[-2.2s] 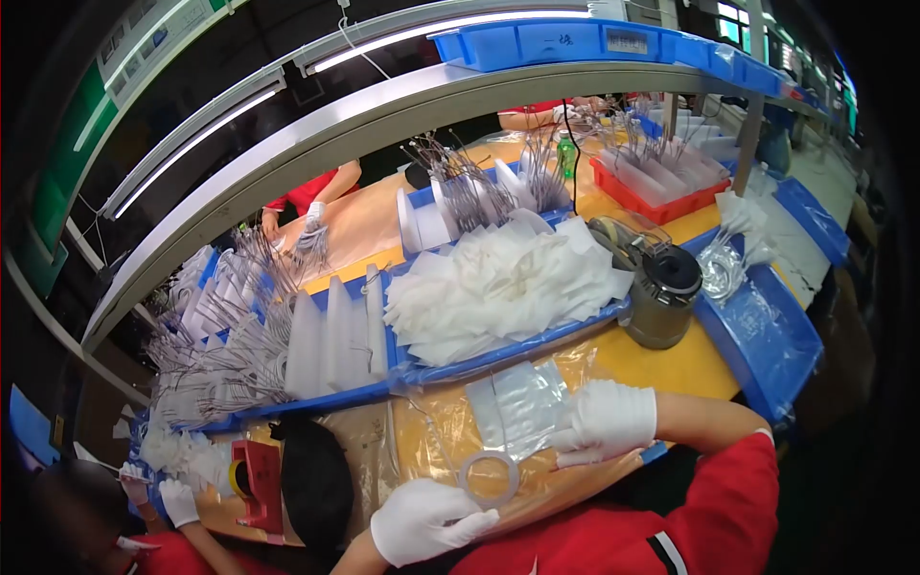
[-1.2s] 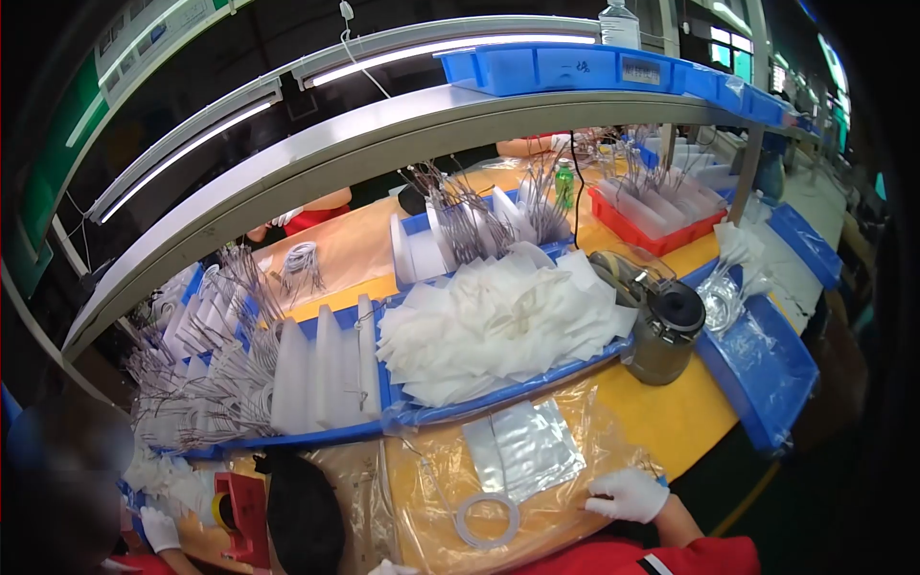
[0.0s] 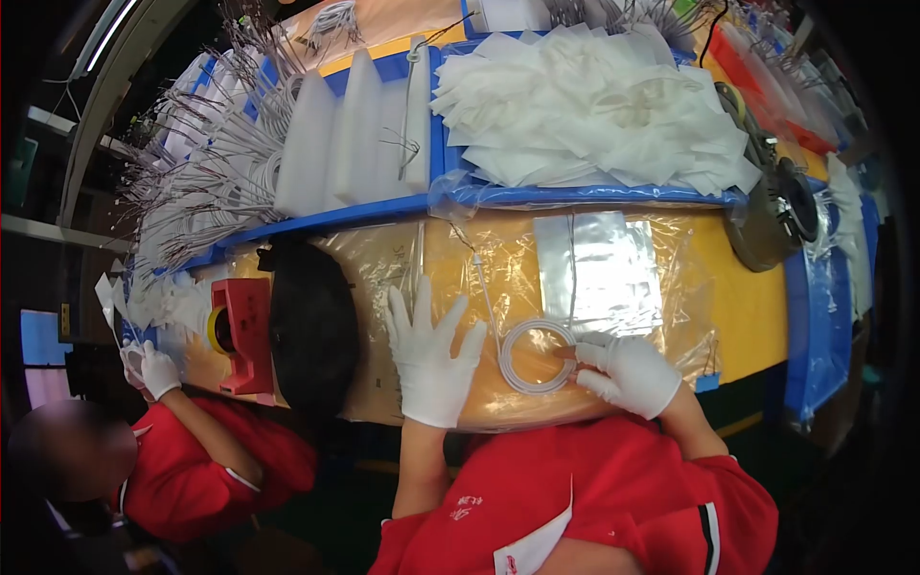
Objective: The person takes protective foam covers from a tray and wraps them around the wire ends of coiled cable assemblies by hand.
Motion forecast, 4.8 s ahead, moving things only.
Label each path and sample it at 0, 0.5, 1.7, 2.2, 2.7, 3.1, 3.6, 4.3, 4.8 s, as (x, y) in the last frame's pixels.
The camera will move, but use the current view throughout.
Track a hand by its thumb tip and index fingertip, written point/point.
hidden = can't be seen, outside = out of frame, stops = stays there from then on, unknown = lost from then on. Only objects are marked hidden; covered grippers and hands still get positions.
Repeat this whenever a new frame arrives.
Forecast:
coiled white cable assembly: (538, 355) (550, 383) (520, 330) (516, 330) (517, 334) (518, 330) (501, 361) (487, 356) (513, 362)
white foam cover: hidden hidden hidden (610, 128) (532, 202) (540, 243) (611, 149) (597, 174) (599, 192)
left hand: (482, 331)/(463, 302) (484, 341)/(472, 326) (530, 252)/(521, 227) (525, 252)/(524, 231) (529, 251)/(526, 241) (526, 252)/(524, 252) (537, 272)/(553, 274) (525, 282)/(547, 293) (552, 287)/(558, 292)
right hand: (578, 375)/(576, 359) (598, 396)/(593, 385) (664, 229)/(660, 210) (635, 141)/(639, 136) (572, 225)/(558, 208) (583, 257)/(575, 243) (635, 167)/(637, 172) (614, 198)/(621, 188) (615, 206)/(624, 208)

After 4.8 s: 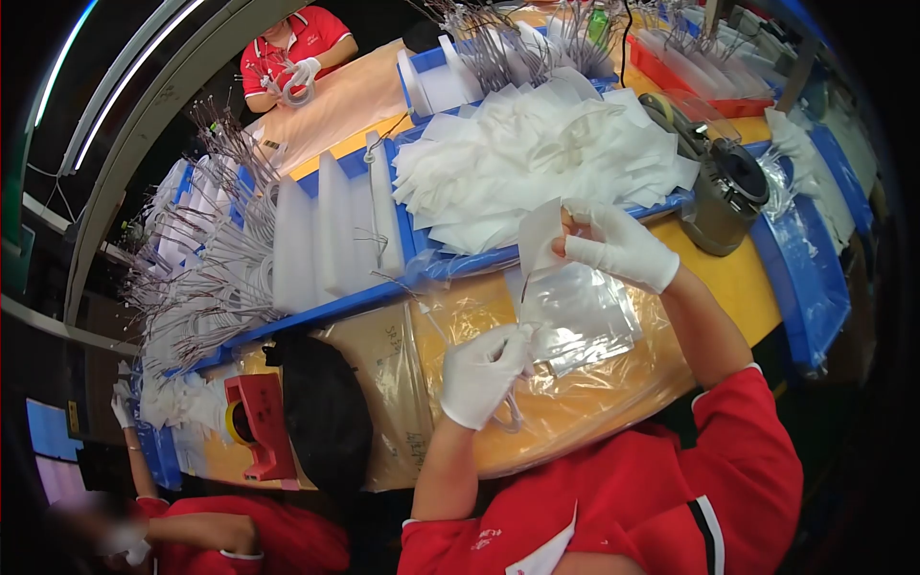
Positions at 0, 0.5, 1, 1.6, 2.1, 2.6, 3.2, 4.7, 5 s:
coiled white cable assembly: (510, 405) (510, 402) (510, 412) (518, 409) (513, 404) (515, 403) (519, 424) (528, 403) (568, 391)
white foam cover: (540, 239) (535, 283) (533, 297) (503, 304) (488, 297) (505, 296) (532, 297) (545, 300) (609, 269)
left hand: (524, 331)/(533, 334) (503, 310)/(511, 302) (516, 323)/(520, 312) (495, 330)/(501, 336) (481, 329)/(487, 325) (495, 324)/(501, 317) (534, 321)/(537, 313) (504, 323)/(509, 329) (536, 325)/(545, 320)
right hand: (556, 247)/(567, 245) (555, 305)/(547, 284) (560, 305)/(559, 291) (668, 222)/(666, 209) (794, 206)/(789, 209) (771, 173)/(768, 162) (569, 307)/(569, 295) (574, 284)/(567, 282) (635, 246)/(625, 232)

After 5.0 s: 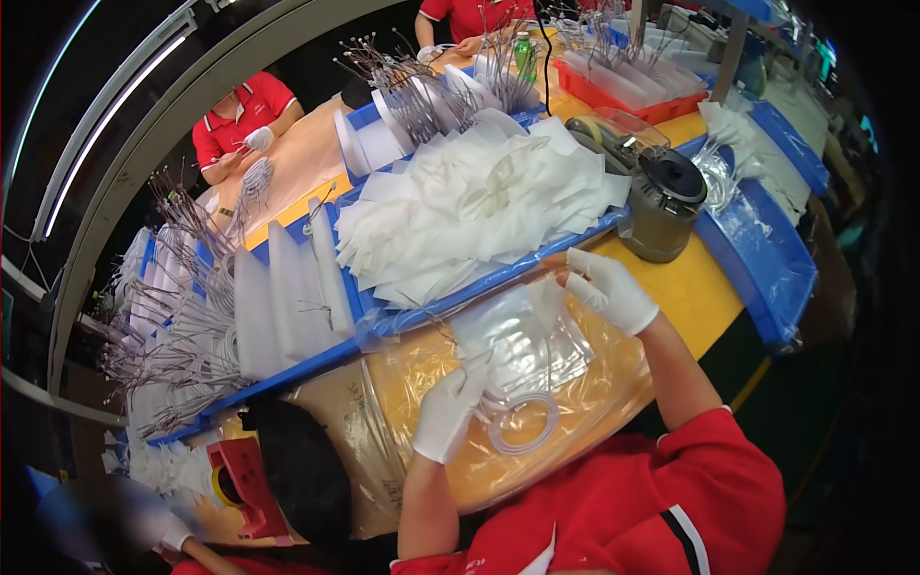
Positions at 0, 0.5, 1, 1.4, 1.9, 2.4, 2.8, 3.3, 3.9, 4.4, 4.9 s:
coiled white cable assembly: (522, 423) (521, 420) (518, 421) (514, 420) (495, 414) (497, 413) (482, 418) (487, 422) (481, 420) (470, 420) (462, 423)
white foam cover: (545, 302) (533, 296) (527, 297) (514, 295) (503, 291) (509, 291) (496, 295) (502, 300) (503, 315) hidden hidden
white foam cover: hidden hidden (577, 186) (551, 324) (449, 337) (482, 312) (454, 333) (452, 205) (431, 264) (430, 296) (404, 309)
left hand: (479, 367)/(490, 360) (473, 362)/(487, 354) (472, 362)/(487, 354) (469, 360)/(484, 354) (452, 352)/(458, 353) (461, 352)/(460, 342) (435, 349)/(444, 345) (458, 361)/(461, 346) (444, 356)/(413, 329) (432, 356)/(394, 331) (399, 355)/(423, 360)
right hand: (565, 277)/(554, 264) (578, 186)/(575, 174) (591, 154)/(593, 147) (546, 259)/(545, 255) (490, 335)/(490, 336) (482, 363)/(489, 344) (485, 353)/(483, 343) (468, 244)/(494, 246) (462, 297)/(465, 289) (448, 342)/(449, 331) (457, 324)/(450, 310)

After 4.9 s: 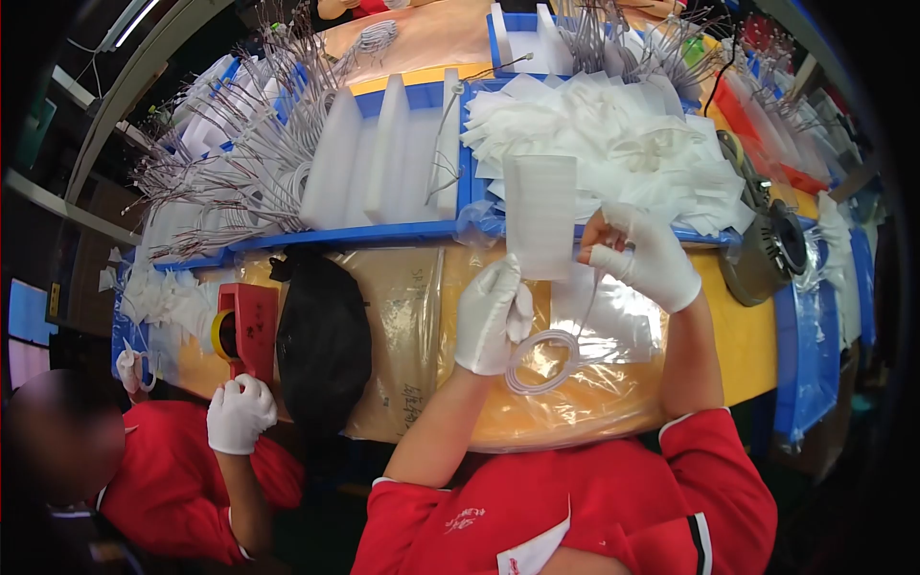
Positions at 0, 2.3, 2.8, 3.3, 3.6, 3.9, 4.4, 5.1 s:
coiled white cable assembly: (543, 361) hidden hidden (547, 373) (551, 375) (553, 375) stops
white foam cover: (540, 216) hidden hidden (558, 236) (552, 235) (552, 230) (549, 235) (545, 229)

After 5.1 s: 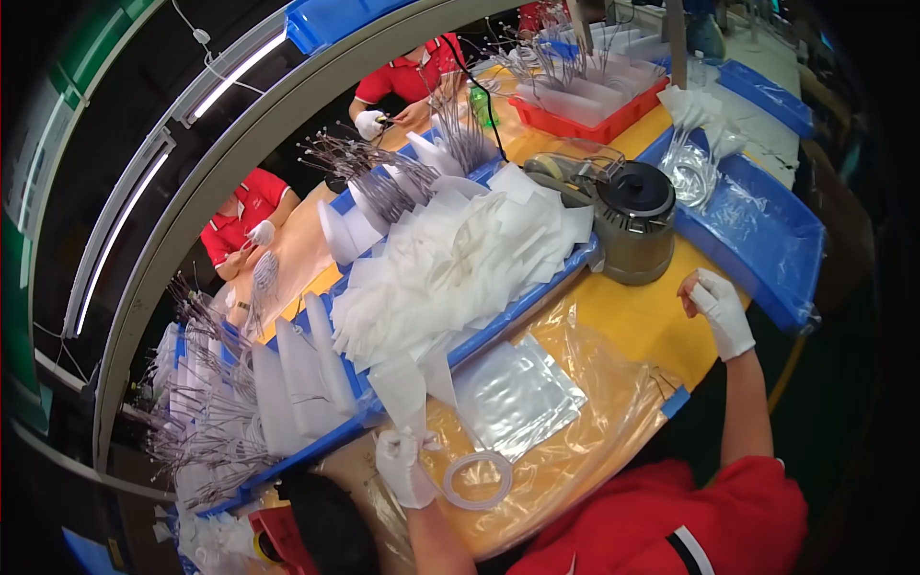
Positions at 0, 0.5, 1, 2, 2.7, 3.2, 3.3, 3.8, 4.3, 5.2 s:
coiled white cable assembly: (477, 480) (478, 479) (478, 479) (479, 479) (479, 480) (463, 485) (457, 489) (447, 490) (444, 495) (412, 440)
white foam cover: (438, 377) (437, 378) (438, 378) (437, 377) (438, 377) (426, 376) (417, 381) hidden hidden (331, 345)
white foam cover: (400, 391) (399, 392) (389, 393) (390, 392) (390, 391) (381, 392) (379, 393) (377, 395) (391, 396) (279, 411)
left hand: (406, 432)/(406, 439) (402, 430)/(408, 429) (397, 430)/(409, 423) (398, 431)/(408, 421) (398, 428)/(408, 418) (391, 428)/(398, 414) (391, 428)/(398, 416) (394, 431)/(395, 414) (406, 432)/(385, 408) (383, 437)/(406, 441)
right hand: (690, 280)/(685, 297) (697, 239)/(690, 241) (699, 219)/(691, 216) (673, 258)/(683, 246) (690, 186)/(692, 184) (469, 362)/(470, 363) (421, 396)/(421, 397) (397, 419)/(396, 412) (379, 394)/(386, 383) (516, 341)/(529, 334)

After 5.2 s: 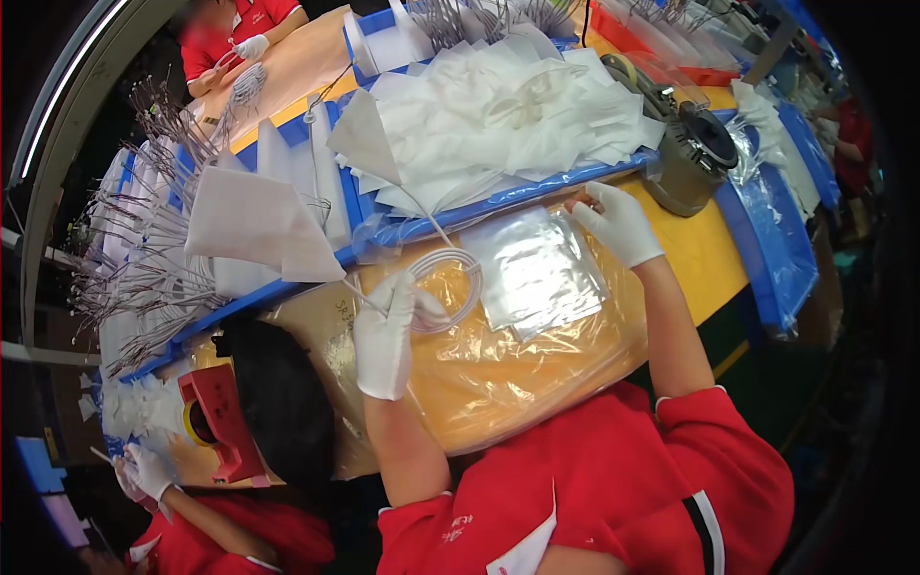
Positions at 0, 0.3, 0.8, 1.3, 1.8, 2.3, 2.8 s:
coiled white cable assembly: (441, 289) (443, 285) (454, 282) (461, 284) (449, 280) (470, 285) (497, 293)
white foam cover: (365, 139) (370, 138) (383, 137) (400, 136) (281, 136) (271, 120) (257, 97)
white foam cover: (259, 223) (267, 225) (275, 238) (288, 240) (186, 341) (170, 365) (148, 403)
clear plastic film sheet: (538, 270) (538, 270) (533, 258) (531, 261) (521, 249) (523, 252) (536, 260)
left hand: (405, 278)/(428, 289) (408, 273)/(430, 282) (423, 271)/(439, 271) (433, 271)/(449, 276) (396, 286)/(421, 271) unknown
right hand: (572, 209)/(581, 209) (553, 220)/(562, 217) (566, 218)/(568, 214) (567, 227)/(564, 223) (557, 245)/(554, 243) (567, 248)/(564, 248) (581, 261)/(580, 248)

